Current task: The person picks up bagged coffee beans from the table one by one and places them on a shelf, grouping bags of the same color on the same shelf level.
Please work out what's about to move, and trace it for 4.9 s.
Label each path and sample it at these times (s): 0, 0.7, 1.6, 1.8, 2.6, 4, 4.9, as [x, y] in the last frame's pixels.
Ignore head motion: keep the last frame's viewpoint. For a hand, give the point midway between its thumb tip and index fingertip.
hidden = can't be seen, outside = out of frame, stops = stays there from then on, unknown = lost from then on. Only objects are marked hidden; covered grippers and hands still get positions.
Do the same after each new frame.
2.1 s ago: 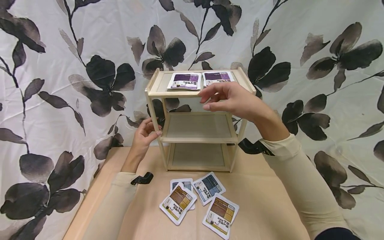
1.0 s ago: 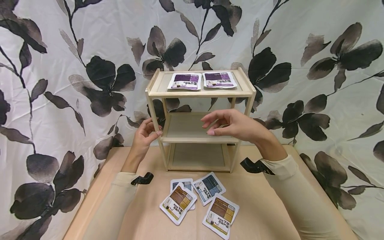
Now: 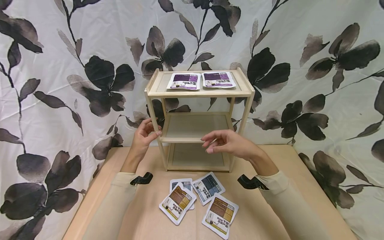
right hand: [210, 146] [207, 158] [201, 171] [198, 175] [192, 188] [188, 188] [183, 196]

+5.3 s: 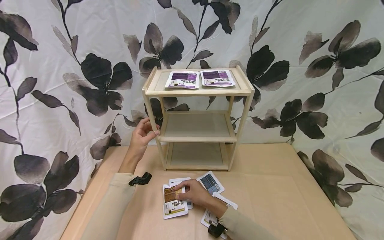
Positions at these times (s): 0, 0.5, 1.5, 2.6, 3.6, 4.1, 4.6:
brown and yellow coffee bag: [175, 201] [175, 200] [176, 198] [181, 181] [189, 166] [197, 153] [204, 137]
right hand: [179, 195] [180, 195] [181, 190] [190, 177] [199, 162] [207, 148] [216, 133]

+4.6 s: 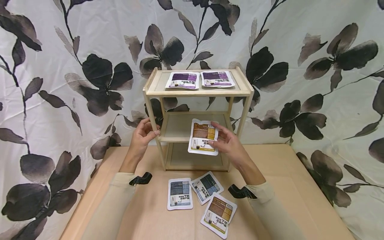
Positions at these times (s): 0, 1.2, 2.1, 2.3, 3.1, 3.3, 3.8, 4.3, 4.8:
brown and yellow coffee bag: [204, 137] [209, 121] stops
right hand: [216, 133] [220, 115] [222, 117] [221, 117] [209, 141] [207, 151] [208, 170] [213, 187] [219, 196]

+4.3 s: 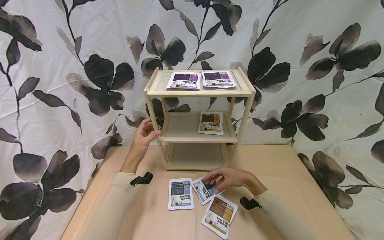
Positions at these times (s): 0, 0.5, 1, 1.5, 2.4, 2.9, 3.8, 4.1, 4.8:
brown and yellow coffee bag: [220, 215] [220, 215] [219, 216] [219, 218] [213, 198] [213, 193] [213, 189] [211, 187] [206, 180]
right hand: [214, 187] [219, 197] [226, 197] [223, 200] [220, 191] [218, 185] [217, 182] [216, 180] [214, 173]

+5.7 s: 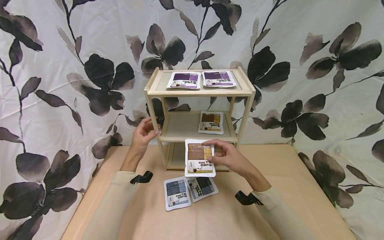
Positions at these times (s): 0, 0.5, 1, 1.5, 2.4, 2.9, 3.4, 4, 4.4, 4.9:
brown and yellow coffee bag: [200, 157] [198, 143] [195, 132] [191, 126] [187, 121] [184, 120] stops
right hand: [210, 152] [210, 138] [206, 128] [202, 121] [197, 116] [195, 116] [198, 117] [197, 127] [195, 141] [195, 156]

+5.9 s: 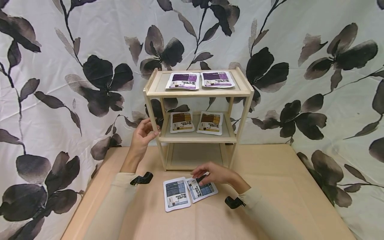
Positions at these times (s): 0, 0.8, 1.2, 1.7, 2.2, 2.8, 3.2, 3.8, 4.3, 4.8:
blue coffee bag: [202, 187] [202, 191] [203, 194] [205, 198] [205, 199] [203, 191] [202, 191] [203, 191] [202, 194] [202, 188]
right hand: [200, 180] [202, 186] [201, 190] [206, 185] [211, 190] [211, 183] [209, 186] [208, 183] [206, 188] [208, 182]

